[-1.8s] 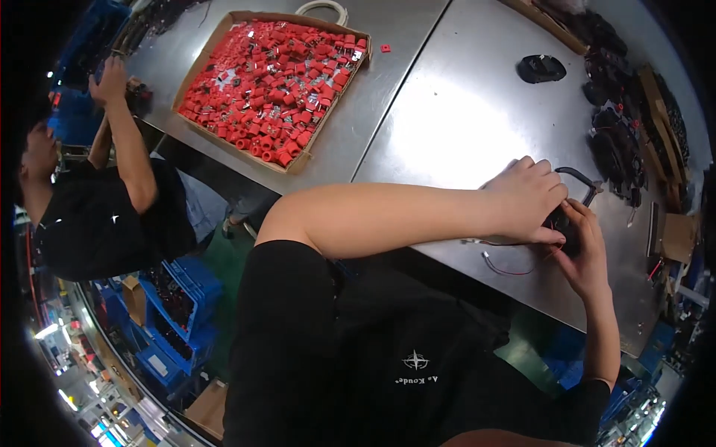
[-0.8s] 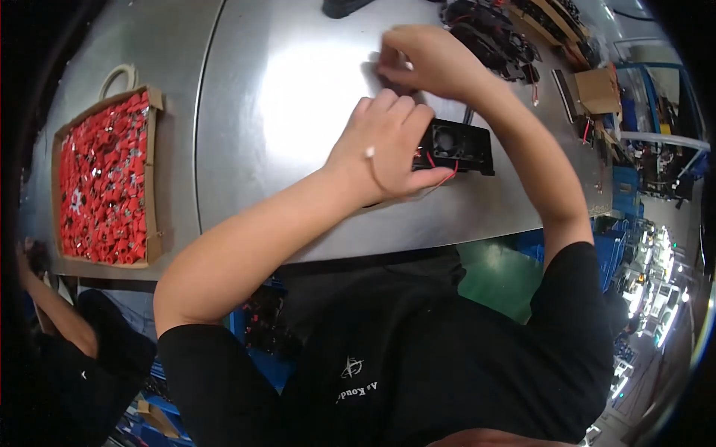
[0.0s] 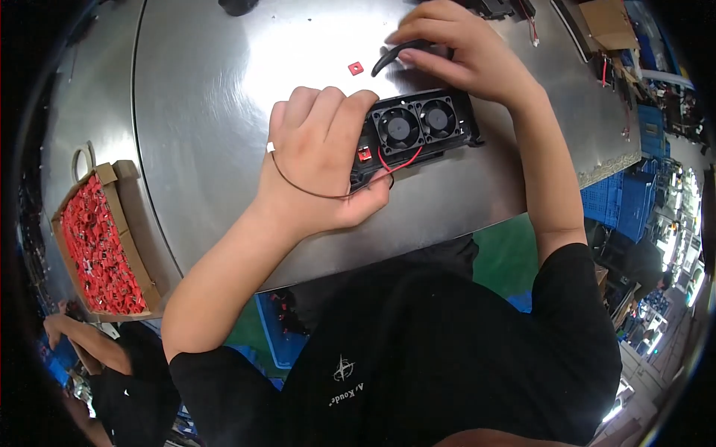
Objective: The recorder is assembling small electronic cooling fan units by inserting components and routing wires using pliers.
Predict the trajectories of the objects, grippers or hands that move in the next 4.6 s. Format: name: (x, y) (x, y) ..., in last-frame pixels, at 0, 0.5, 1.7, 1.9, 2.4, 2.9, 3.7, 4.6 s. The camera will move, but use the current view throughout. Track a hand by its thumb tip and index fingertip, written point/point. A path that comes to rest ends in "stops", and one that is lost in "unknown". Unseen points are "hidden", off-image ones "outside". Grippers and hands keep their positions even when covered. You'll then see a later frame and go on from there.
black dual-fan assembly with wires: (397, 134) (398, 135) (386, 141) (384, 143) (394, 132) (409, 143) (390, 187) (327, 95)
small red square clip: (356, 68) (353, 68) (372, 152) (372, 155) (369, 156) (370, 147) (384, 134) (362, 67)
black-handled cutting pliers: (434, 48) (491, 59) stops
left hand: (370, 176)/(371, 105) (380, 174)/(379, 105) (388, 169)/(380, 107) (393, 170)/(386, 106) (388, 164)/(381, 97) (374, 164)/(395, 102) (455, 181)/(446, 83) (347, 117)/(339, 52)
right hand: (402, 53)/(409, 42) (372, 78)/(358, 60) (402, 160)/(391, 152) (401, 160)/(391, 150) (415, 172)/(381, 151) (429, 126)/(425, 100) (382, 151)/(399, 184) (426, 47)/(418, 57)

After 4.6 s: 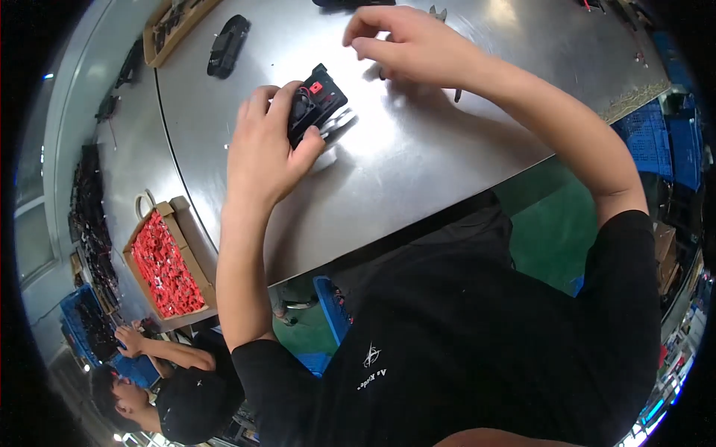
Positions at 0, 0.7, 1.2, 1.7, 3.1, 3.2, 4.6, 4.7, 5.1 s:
black dual-fan assembly with wires: (298, 117) (311, 109) (311, 111) (330, 132) (333, 126) stops
small red square clip: (315, 87) (328, 86) (328, 86) (365, 121) (358, 96) stops
black-handled cutting pliers: (437, 27) (437, 27) (437, 27) hidden hidden hidden (374, 35) (352, 65) (350, 70)
left hand: (317, 129)/(296, 83) (341, 123)/(309, 79) (342, 127)/(311, 78) (355, 162)/(345, 95) (359, 143)/(338, 88) (359, 144)/(339, 89) (363, 137)/(334, 89) (362, 137)/(333, 90) (360, 140)/(332, 96)
right hand: (355, 50)/(361, 59) (340, 73)/(331, 70) (344, 85)/(344, 80) (360, 43)/(337, 31) (373, 91)/(377, 87) (374, 94)/(378, 89) outside outside/(299, 40) (285, 24)/(303, 76)

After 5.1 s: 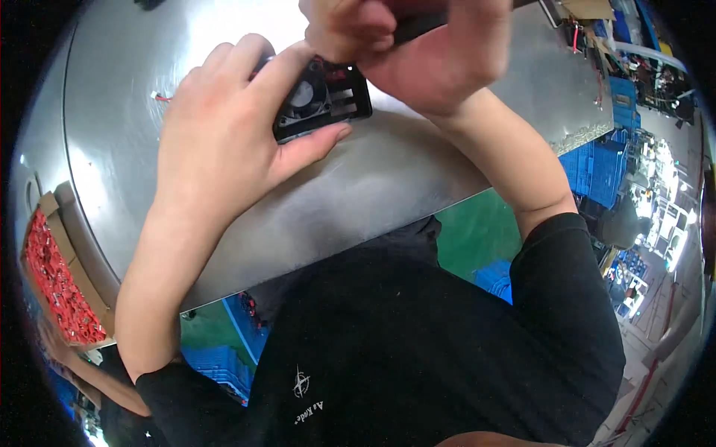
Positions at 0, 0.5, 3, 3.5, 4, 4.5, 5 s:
small red square clip: (335, 75) (339, 75) (350, 69) (348, 67) (327, 72) (345, 74) (342, 62)
black-handled cutting pliers: (397, 31) (454, 37) hidden (408, 70) (454, 43) (426, 55) (407, 46)
left hand: (321, 129)/(300, 58) (325, 131)/(310, 60) (347, 127)/(346, 64) (331, 124)/(332, 64) (321, 134)/(324, 72) (332, 121)/(322, 45) (342, 119)/(322, 47)

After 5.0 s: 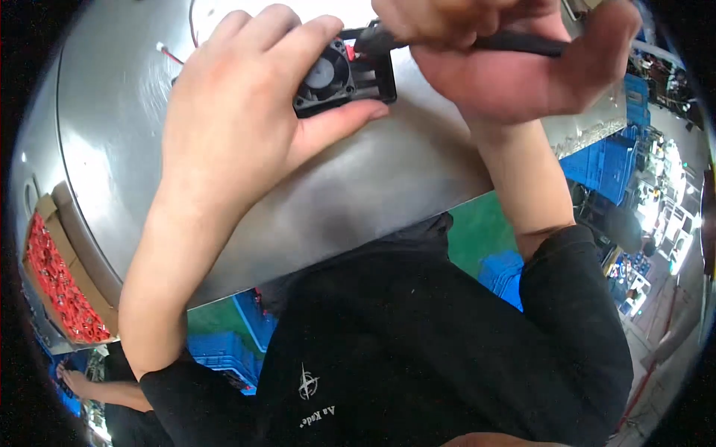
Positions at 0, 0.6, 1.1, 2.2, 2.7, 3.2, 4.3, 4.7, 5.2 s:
black dual-fan assembly with wires: (302, 78) (314, 83) (323, 83) (305, 85) (295, 85) (299, 88) (289, 81) (307, 87) (321, 83)
small red square clip: (352, 51) (354, 58) (375, 54) (425, 66) (414, 78) hidden (396, 56) (352, 56) (367, 55)
black-handled cutting pliers: (431, 36) (443, 47) (454, 33) (461, 44) (505, 15) stops
left hand: (353, 114)/(329, 35) (365, 114)/(350, 32) (379, 123)/(369, 28) (347, 119)/(334, 32) (339, 115)/(325, 32) (352, 117)/(334, 30) (336, 106)/(317, 21) (356, 114)/(340, 26) (358, 110)/(352, 25)

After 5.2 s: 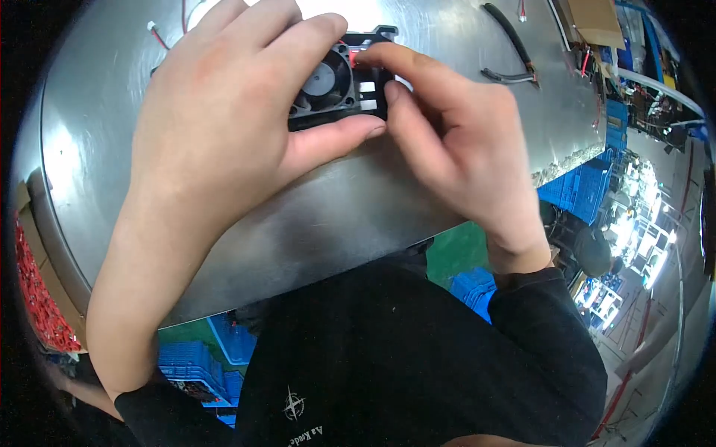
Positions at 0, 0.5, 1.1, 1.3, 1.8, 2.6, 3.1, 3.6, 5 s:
black dual-fan assembly with wires: (302, 85) (291, 72) (287, 76) (300, 76) (325, 74) (300, 66) (289, 67) (286, 68) (276, 90)
small red square clip: (356, 58) (348, 50) (347, 53) (356, 53) (357, 50) (359, 46) (348, 45) (345, 45) (354, 83)
black-handled cutting pliers: (522, 69) (522, 69) (441, 73) (487, 34) (450, 32) (444, 7) outside (424, 0) (464, 29)
left hand: (340, 119)/(345, 22) (333, 107)/(330, 19) (347, 108)/(329, 13) (354, 110)/(337, 21) (364, 106)/(356, 21) (345, 103)/(335, 9) (321, 101)/(323, 8) (318, 98)/(323, 3) (314, 146)/(290, 33)
right hand: (398, 94)/(367, 63) (508, 91)/(522, 30) (427, 69)/(434, 27) (493, 16)/(469, 10) unknown

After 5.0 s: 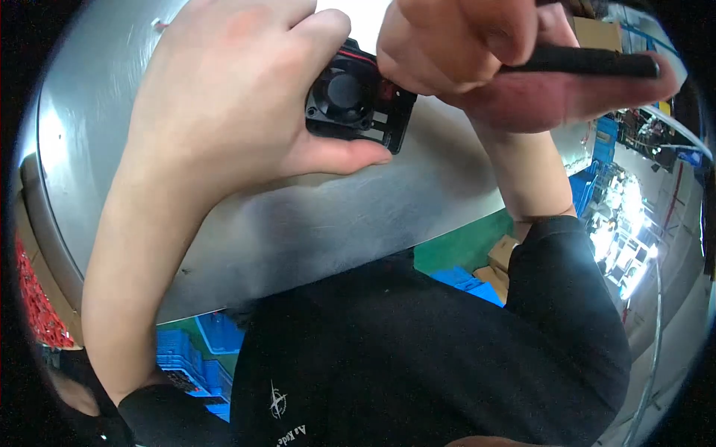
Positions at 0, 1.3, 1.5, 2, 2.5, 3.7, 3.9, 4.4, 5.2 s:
black dual-fan assembly with wires: (317, 85) (319, 78) (316, 75) (322, 73) (318, 111) (232, 241) (212, 294) (211, 343) (260, 214)
small red square clip: (386, 89) (384, 82) (381, 77) (388, 77) (378, 115) (297, 262) (269, 317) (235, 339) (319, 192)
black-handled cutting pliers: (492, 63) (478, 6) (453, 46) (461, 61) (443, 100) (386, 331) (379, 445) (240, 446) (359, 230)
left hand: (343, 141)/(339, 34) (348, 138)/(328, 30) (344, 136)/(322, 27) (360, 129)/(325, 28) (364, 163)/(297, 85) (273, 275)/(205, 216) (242, 305)/(180, 264) (251, 350)/(189, 340) (297, 234)/(225, 189)

